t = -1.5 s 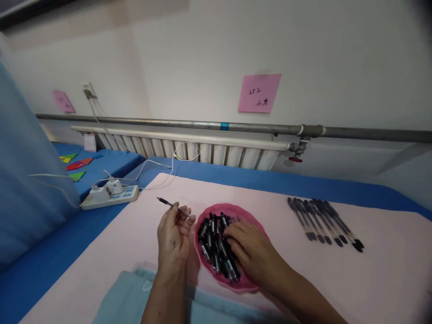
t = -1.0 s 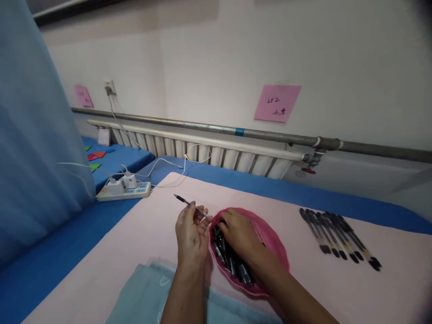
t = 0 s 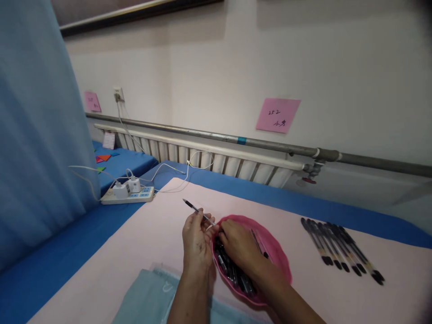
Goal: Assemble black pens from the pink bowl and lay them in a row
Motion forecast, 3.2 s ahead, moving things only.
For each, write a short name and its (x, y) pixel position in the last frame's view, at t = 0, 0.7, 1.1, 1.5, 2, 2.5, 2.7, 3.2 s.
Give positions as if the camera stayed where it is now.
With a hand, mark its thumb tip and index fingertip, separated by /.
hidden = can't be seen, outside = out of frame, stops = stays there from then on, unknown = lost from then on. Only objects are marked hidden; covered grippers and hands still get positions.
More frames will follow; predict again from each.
clear pen with black grip: (200, 213) (286, 260) (307, 273) (301, 277) (306, 283) (301, 277) (301, 278) (298, 280)
small black pen end plug: hidden (319, 296) (346, 313) (338, 317) outside (338, 321) (335, 321) (334, 321)
left hand: (205, 209)/(203, 212) (296, 259)/(286, 259) (329, 280)/(311, 275) (322, 284)/(310, 282) (318, 285)/(314, 290) (314, 282)/(306, 279) (314, 282)/(308, 282) (311, 279)/(303, 287)
right hand: (226, 231)/(221, 236) (322, 293)/(314, 292) (352, 318)/(337, 310) outside/(335, 318) outside (344, 311)/outside (341, 317)/outside outside/(327, 322)

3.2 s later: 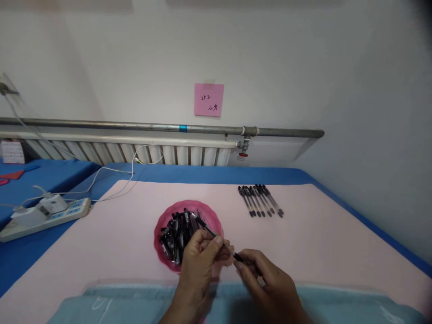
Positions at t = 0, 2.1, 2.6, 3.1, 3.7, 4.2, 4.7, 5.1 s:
clear pen with black grip: (216, 238) hidden hidden (225, 233) (219, 237) (217, 239) (215, 241) (291, 199)
black pen cap: hidden hidden hidden (175, 224) (171, 211) (179, 216) (199, 220) (287, 186)
left hand: (222, 234)/(218, 242) (196, 222)/(202, 222) (173, 233)/(177, 229) (171, 233)/(177, 225) (176, 215)/(174, 208) (179, 212)/(177, 209) (199, 221)/(195, 217) (194, 223)/(191, 216)

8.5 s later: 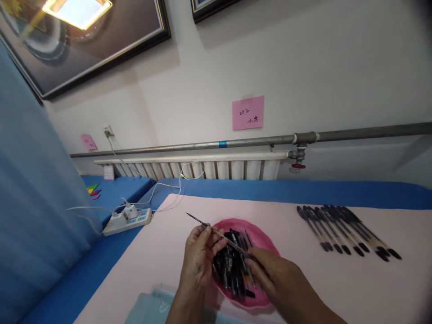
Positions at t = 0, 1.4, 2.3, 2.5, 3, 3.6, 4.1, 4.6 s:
clear pen barrel: (232, 244) (231, 229) (218, 235) (219, 235) (219, 235) (224, 233) (228, 235) (228, 235)
thin pen ink refill: (202, 222) (227, 223) (217, 232) (217, 233) (217, 232) (222, 232) (225, 233) (226, 233)
left hand: (213, 225)/(208, 228) (229, 230)/(230, 233) (216, 227)/(219, 223) (217, 227)/(220, 223) (220, 231)/(223, 227) (229, 234)/(228, 231) (235, 236)/(234, 234) (235, 236)/(234, 234)
right hand: (248, 259)/(248, 269) (249, 253)/(248, 262) (246, 287)/(249, 301) (243, 286)/(247, 300) (243, 296)/(247, 314) (253, 259)/(251, 258) (256, 258)/(250, 256) (257, 260)/(250, 256)

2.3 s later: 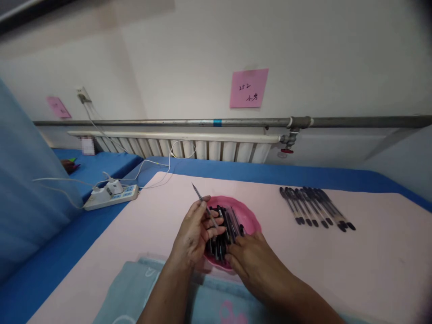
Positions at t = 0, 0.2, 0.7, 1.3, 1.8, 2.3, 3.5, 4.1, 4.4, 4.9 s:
clear pen barrel: (207, 209) (208, 209) (208, 209) (213, 208) (216, 209) (217, 209) stops
thin pen ink refill: (206, 206) (206, 207) (206, 206) (211, 206) (214, 207) (215, 208) stops
left hand: (206, 202)/(208, 199) (207, 202)/(210, 199) (209, 206)/(212, 202) (218, 208)/(216, 206) (223, 210)/(223, 208) (224, 210)/(223, 209) (228, 211)/(227, 210) (225, 211)/(227, 212) (227, 210)/(228, 213) (229, 211)/(229, 215)
right hand: (229, 252)/(230, 263) (227, 252)/(228, 263) (226, 260)/(228, 274) (238, 230)/(237, 229) (242, 229)/(236, 227) (243, 230)/(236, 227) (243, 224)/(242, 227) (239, 231)/(240, 233) (239, 230)/(240, 238) (241, 230)/(242, 241)

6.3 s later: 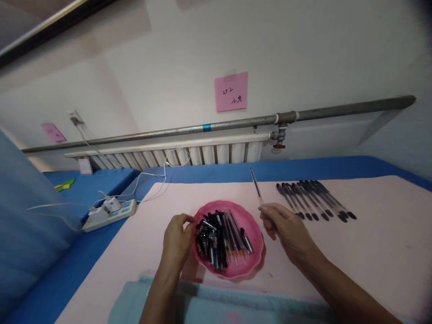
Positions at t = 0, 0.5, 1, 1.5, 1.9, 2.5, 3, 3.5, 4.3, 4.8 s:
clear pen barrel: (257, 188) (256, 190) (255, 190) (254, 191) (226, 214) (220, 221) (219, 227) (221, 230) (245, 197) (243, 199)
thin pen ink refill: (257, 186) (255, 188) (255, 188) (254, 189) (224, 213) (218, 220) (217, 226) (220, 228) (244, 195) (242, 197)
black pen grip sleeve: hidden hidden hidden hidden (193, 208) (194, 209) (198, 212) (209, 213) (240, 183) (237, 185)
left hand: (190, 223)/(195, 220) (213, 229)/(218, 227) (219, 231)/(224, 228) (220, 227)/(226, 227) (193, 205)/(190, 206) (196, 205)/(194, 205) (199, 207)/(197, 210) (213, 212)/(214, 215) (195, 231)/(202, 228) (198, 231)/(207, 227)
right hand: (259, 206)/(260, 211) (260, 206)/(260, 212) (259, 206)/(259, 214) (259, 207)/(258, 215) (245, 225)/(244, 232) (242, 229)/(247, 241) (236, 239)/(240, 251) (233, 245)/(236, 257) (251, 217)/(248, 221) (250, 218)/(248, 223)

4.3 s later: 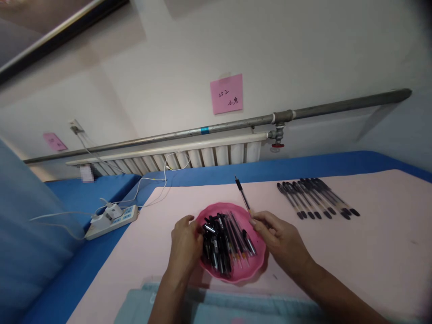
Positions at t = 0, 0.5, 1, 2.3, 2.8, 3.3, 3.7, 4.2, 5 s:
clear pen barrel: (244, 199) (242, 200) (237, 207) (227, 226) (220, 232) (216, 233) (216, 234) (214, 232) (216, 230)
thin pen ink refill: (244, 197) (242, 199) (235, 206) (225, 225) (218, 231) (214, 231) (214, 233) (212, 231) (214, 229)
black pen grip sleeve: (239, 184) (236, 187) (227, 193) (209, 222) (203, 223) (200, 221) (200, 221) (198, 219) (201, 216)
small silver pen tip: hidden hidden hidden (198, 221) (194, 219) (193, 215) (193, 214) (190, 213) (194, 209)
left hand: (196, 235)/(204, 232) (200, 235)/(208, 230) (204, 219)/(204, 218) (199, 220)/(200, 216) (195, 215)/(192, 215) (193, 213)/(189, 209) (193, 212)/(190, 209) (195, 212)/(193, 212) (194, 207)/(198, 207)
right hand: (252, 219)/(249, 223) (251, 220)/(249, 225) (248, 225)/(245, 228) (248, 228)/(248, 239) (239, 240)/(240, 251) (233, 245)/(236, 258) (232, 248)/(236, 264) (231, 247)/(234, 258) (230, 247)/(234, 259)

